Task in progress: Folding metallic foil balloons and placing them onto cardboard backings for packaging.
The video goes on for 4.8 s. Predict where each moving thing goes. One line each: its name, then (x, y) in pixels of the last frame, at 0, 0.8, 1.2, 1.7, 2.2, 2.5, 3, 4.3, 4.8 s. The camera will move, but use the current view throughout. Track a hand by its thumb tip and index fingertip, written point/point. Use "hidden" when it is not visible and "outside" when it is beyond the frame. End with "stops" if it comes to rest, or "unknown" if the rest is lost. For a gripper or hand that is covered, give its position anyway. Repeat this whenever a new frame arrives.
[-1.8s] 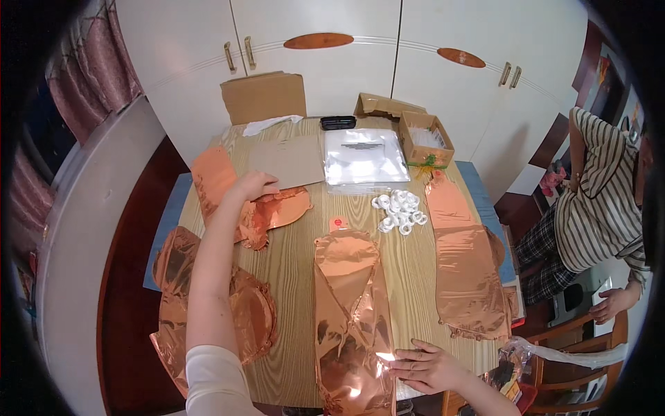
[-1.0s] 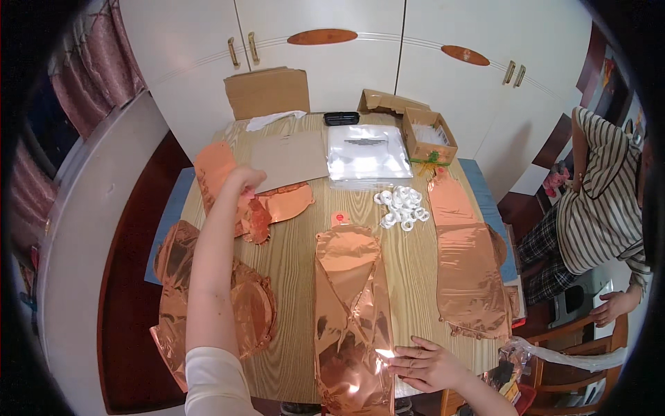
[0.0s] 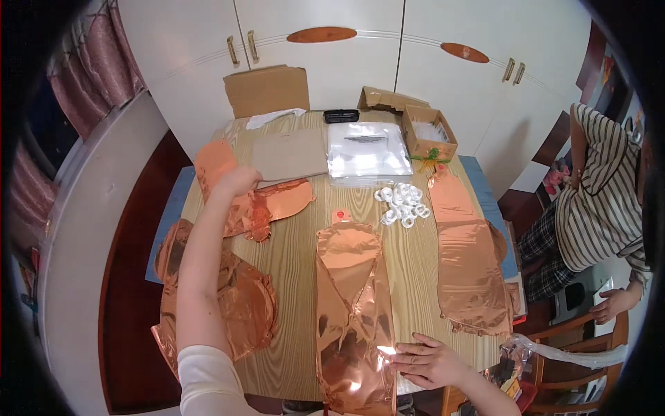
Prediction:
gray cardboard backing sheet: (289, 156) (355, 320) (354, 318) (355, 320) (354, 338) (352, 336) (353, 336) (353, 323) (307, 335)
rose gold foil balloon: (354, 311) (354, 311) (354, 311) (354, 311) (354, 311) (357, 373) (356, 374) (359, 341) (351, 316)
left hand: (252, 185)/(253, 182) (303, 361)/(310, 351) (316, 362)/(323, 344) (319, 365)/(328, 343) (319, 412)/(327, 364) (323, 409)/(326, 363) (313, 398)/(328, 365) (319, 379)/(323, 364) (324, 364)/(315, 360)
right hand: (405, 373)/(392, 366) (407, 369)/(395, 364) (415, 368)/(404, 361) (399, 359)/(390, 339) (400, 407)/(387, 362) (399, 399)/(389, 353) (394, 392)/(384, 360) (390, 370)/(398, 364) (385, 351)/(394, 345)

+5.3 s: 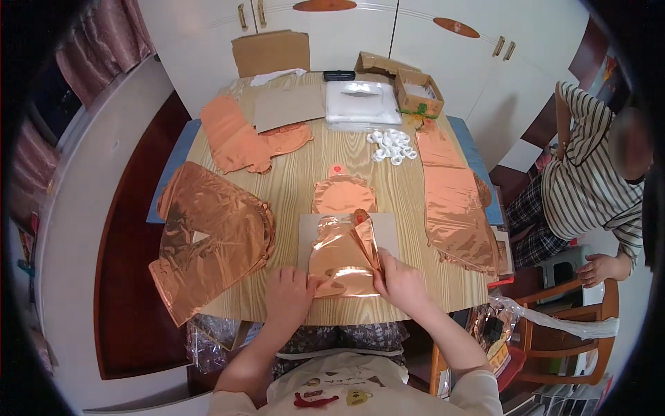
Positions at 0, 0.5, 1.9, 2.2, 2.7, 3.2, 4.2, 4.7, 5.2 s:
gray cardboard backing sheet: (386, 237) (386, 237) (386, 237) (386, 237) (386, 237) (386, 237) (391, 264) (370, 213) (404, 181)
rose gold foil balloon: (345, 245) (345, 243) (338, 247) (338, 247) (339, 247) (344, 245) (352, 252) (348, 261) (346, 255)
left hand: (313, 281)/(303, 276) (366, 341)/(362, 295) (364, 346)/(362, 302) (352, 339)/(332, 292) (362, 314)/(343, 265) (353, 290)/(339, 256) (379, 321)/(362, 277) stops
right hand: (377, 272)/(379, 249) (375, 277)/(371, 250) (358, 285)/(348, 260) (357, 283)/(348, 259) (357, 283)/(350, 257) (359, 284)/(352, 256) (374, 229)/(381, 217) (408, 184)/(407, 183) (454, 166)/(451, 166)

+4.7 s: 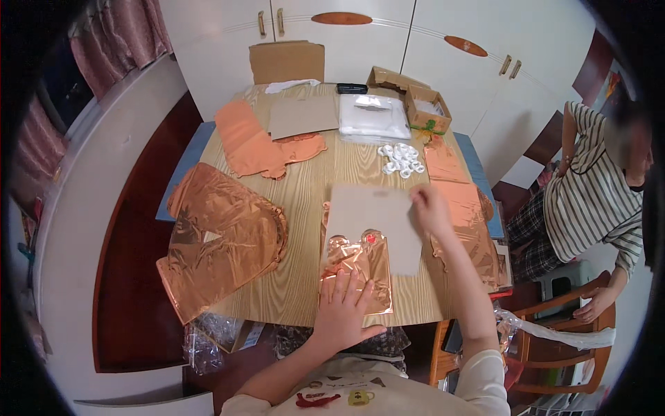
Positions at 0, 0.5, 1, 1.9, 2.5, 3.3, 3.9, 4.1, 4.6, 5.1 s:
gray cardboard backing sheet: (376, 222) (411, 192) (417, 220) (419, 229) stops
left hand: (384, 328)/(370, 284) (383, 328)/(369, 283) (380, 329)/(368, 284) (380, 331)/(370, 289) (381, 331)/(373, 288) (380, 333)/(373, 288) (379, 333)/(373, 289) (379, 334)/(373, 289) (378, 333)/(363, 282) (336, 308)/(325, 270)
right hand: (414, 194)/(413, 193) (459, 177)/(456, 177) (461, 198)/(462, 194) (378, 270)/(377, 246) (324, 242)/(328, 238) (320, 249)/(326, 220) (319, 229)/(331, 200) (322, 215)/(330, 194) (364, 313)/(368, 280) (360, 317)/(372, 280)

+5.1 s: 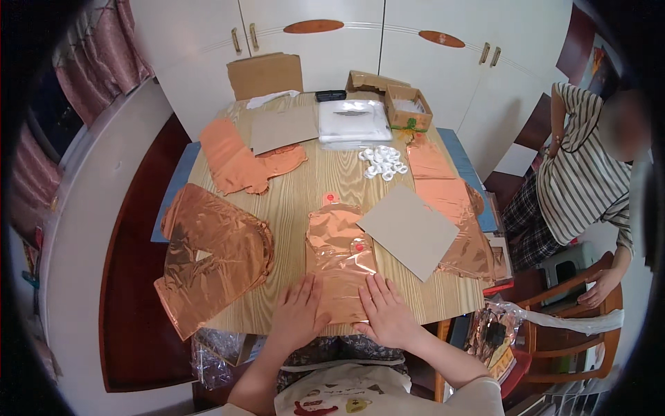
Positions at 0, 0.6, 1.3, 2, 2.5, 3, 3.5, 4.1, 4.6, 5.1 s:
gray cardboard backing sheet: (409, 230) (409, 230) (409, 230) (416, 226) (419, 222) (413, 219) (413, 219) (415, 208) (348, 305) (344, 304)
rose gold foil balloon: (341, 263) (341, 263) (339, 260) (340, 267) (340, 263) (346, 256) (345, 262) (346, 261) (341, 237) (341, 237)
left hand: (330, 317)/(315, 279) (332, 318)/(315, 279) (370, 296)/(379, 258) (375, 224)/(392, 212) (383, 220)/(389, 214) (367, 275)/(372, 254) (341, 356)/(326, 306) (339, 351)/(325, 305) (298, 339)/(271, 293) (341, 331)/(338, 303)
right hand: (355, 324)/(364, 286) (338, 305)/(349, 266) (338, 314)/(348, 276) (336, 307)/(351, 264) (336, 306)/(351, 264) (348, 301)/(357, 265) (344, 300)/(352, 264) (412, 241)/(409, 224) (369, 345)/(356, 330) (350, 253)/(342, 242)

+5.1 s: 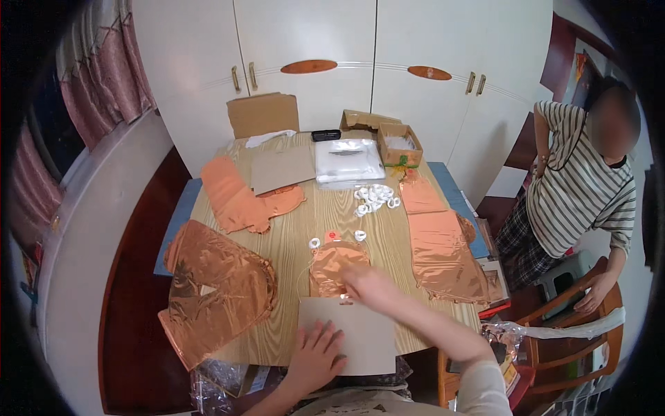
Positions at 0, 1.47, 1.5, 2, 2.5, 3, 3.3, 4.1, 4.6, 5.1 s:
rose gold foil balloon: (338, 270) (338, 270) (338, 270) (338, 270) (338, 273) (339, 270) (343, 269) (343, 268) (345, 322) (348, 325)
left hand: (345, 360)/(341, 334) (354, 368)/(350, 341) (354, 368)/(350, 342) (355, 367)/(350, 339) (368, 350)/(356, 322) unknown
right hand: (351, 287)/(343, 277) (343, 209)/(345, 208) (344, 208)/(347, 208) (368, 249)/(362, 239) (355, 290)/(345, 281) (355, 288)/(347, 278) (355, 261)/(357, 239) (354, 273)/(354, 256) (374, 329)/(366, 319) (371, 331)/(369, 324)

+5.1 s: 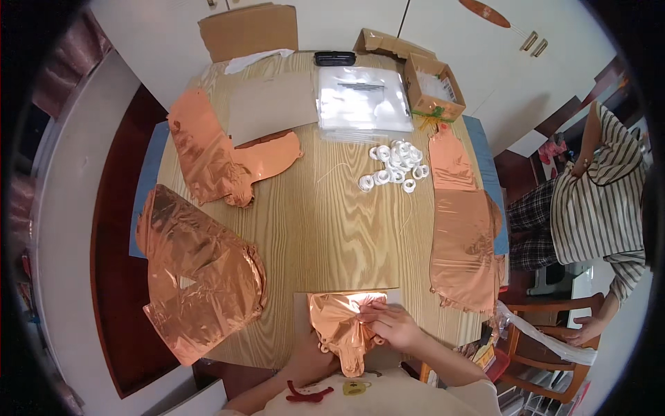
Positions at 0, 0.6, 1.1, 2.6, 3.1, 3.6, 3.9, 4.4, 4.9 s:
rose gold foil balloon: (346, 326) (352, 327) (351, 327) (347, 311) (349, 307) (350, 307) (353, 305) (356, 291) (354, 295)
left hand: (350, 354)/(351, 327) (360, 336)/(356, 293) (355, 339)/(352, 295) (349, 302)/(362, 278) (349, 299)/(360, 275) (351, 299)/(361, 275) (353, 304)/(360, 277) (353, 303)/(366, 276) (350, 312)/(352, 270)
right hand: (371, 329)/(368, 323) (369, 335)/(371, 329) (361, 313)/(363, 287) (343, 351)/(352, 317) (358, 325)/(358, 320) (353, 334)/(349, 327) (353, 341)/(350, 329) (352, 353)/(352, 325) (362, 300)/(361, 269)

